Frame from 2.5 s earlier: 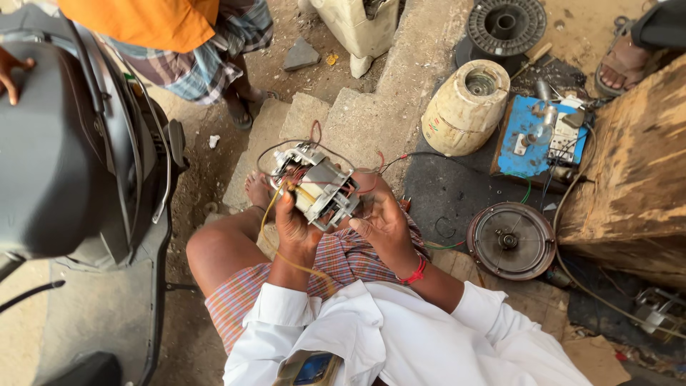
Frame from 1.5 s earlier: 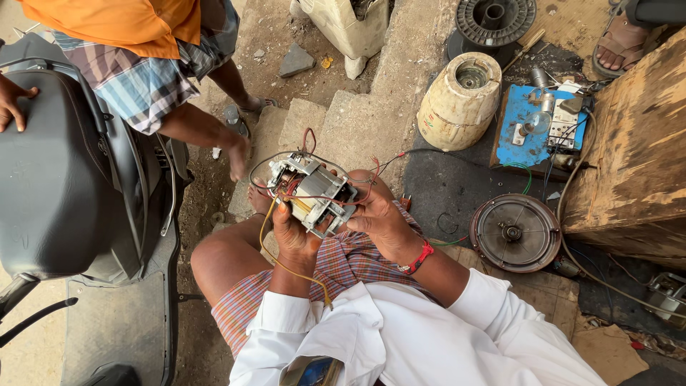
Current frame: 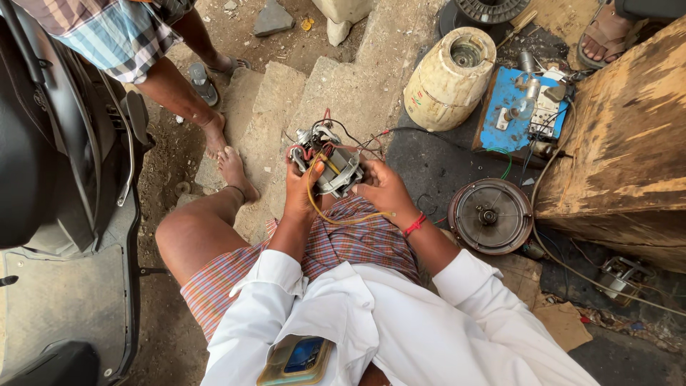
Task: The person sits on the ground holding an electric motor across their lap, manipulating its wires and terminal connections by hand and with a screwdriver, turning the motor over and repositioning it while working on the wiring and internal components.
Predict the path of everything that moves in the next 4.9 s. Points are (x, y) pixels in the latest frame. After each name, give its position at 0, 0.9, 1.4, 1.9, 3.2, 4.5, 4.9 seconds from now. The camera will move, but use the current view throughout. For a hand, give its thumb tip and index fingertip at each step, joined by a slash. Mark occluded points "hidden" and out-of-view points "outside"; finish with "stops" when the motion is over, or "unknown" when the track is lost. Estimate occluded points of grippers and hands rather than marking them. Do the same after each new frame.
electric motor with wires: (327, 163) (329, 153) (347, 161) (355, 171) (359, 182) (331, 198) (317, 198)
left hand: (323, 157)/(307, 137) (340, 155)/(312, 122) (359, 165)/(328, 130) (370, 179)/(336, 141) (362, 174)/(334, 151) (342, 201)/(312, 166) (324, 205)/(294, 168)
right hand: (349, 183)/(347, 158) (340, 172)/(339, 148) (354, 176)/(355, 149) (363, 186)/(364, 158) (380, 195)/(374, 167) (346, 220)/(355, 174) (336, 216)/(342, 184)

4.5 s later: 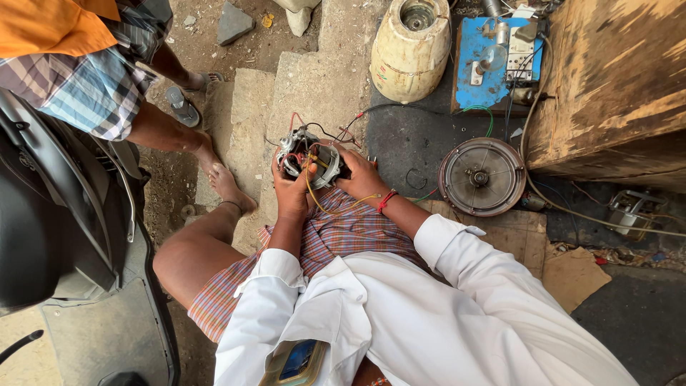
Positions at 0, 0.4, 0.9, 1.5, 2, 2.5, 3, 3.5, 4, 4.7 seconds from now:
electric motor with wires: (308, 160) (294, 163) (284, 167) (287, 164) (272, 153) (277, 154) (288, 158) (293, 166) (303, 170) (296, 183)
small dark metal tool: hidden hidden hidden hidden hidden hidden hidden (359, 119) (339, 139) (298, 163)
left hand: (316, 159)/(283, 134) (302, 167)/(267, 141) (294, 176)/(262, 150) (299, 171)/(264, 145) (284, 166)/(257, 140) (287, 169)/(262, 141) (303, 169)/(270, 140) (309, 177)/(277, 148) (320, 183)/(288, 154) (316, 197)/(287, 165)
right hand: (327, 178)/(325, 131) (316, 176)/(314, 143) (400, 143)/(399, 132) (354, 109)/(359, 94) (342, 94)/(338, 78) (348, 92)/(348, 90) (349, 113)/(357, 105) (343, 112)/(349, 112) (324, 140)/(328, 136) (296, 171)/(291, 164)

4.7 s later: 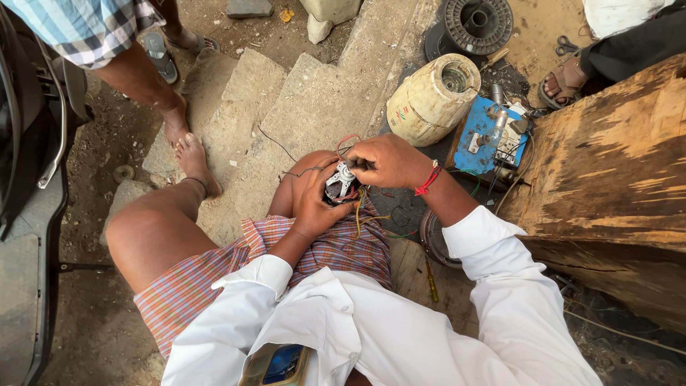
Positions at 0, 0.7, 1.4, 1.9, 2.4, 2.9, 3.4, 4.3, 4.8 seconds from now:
electric motor with wires: (342, 183) (334, 183) (330, 180) (324, 182) (329, 184) (329, 182) (326, 183) (336, 185) (340, 181)
small dark metal tool: (361, 164) (353, 167) (406, 148) (470, 199) hidden hidden hidden (401, 188) (352, 163)
left hand: (357, 205)/(341, 162) (350, 206)/(335, 163) (337, 204)/(325, 165) (332, 205)/(314, 166) (339, 206)/(326, 168) (340, 205)/(326, 164) (338, 207)/(320, 164) (344, 207)/(333, 169) (351, 201)/(341, 161)
right hand: (356, 172)/(353, 163) (350, 173)/(344, 164) (395, 151)/(396, 143) (463, 200)/(463, 194) (415, 280)/(423, 275) (417, 277)/(426, 271) (404, 264)/(408, 263) (391, 193)/(394, 187) (354, 170)/(349, 163)

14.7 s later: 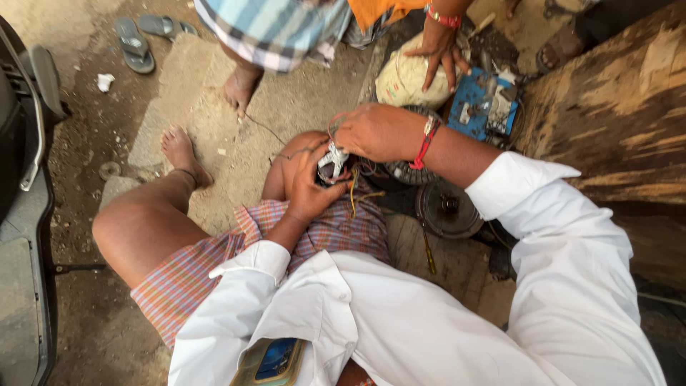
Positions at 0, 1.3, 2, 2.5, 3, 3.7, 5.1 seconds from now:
right hand: (340, 152)/(351, 145) (336, 147)/(344, 143) (337, 152)/(340, 143) (339, 150)/(341, 144) (344, 151)/(337, 140) (342, 147)/(346, 140) (345, 146)/(348, 136)

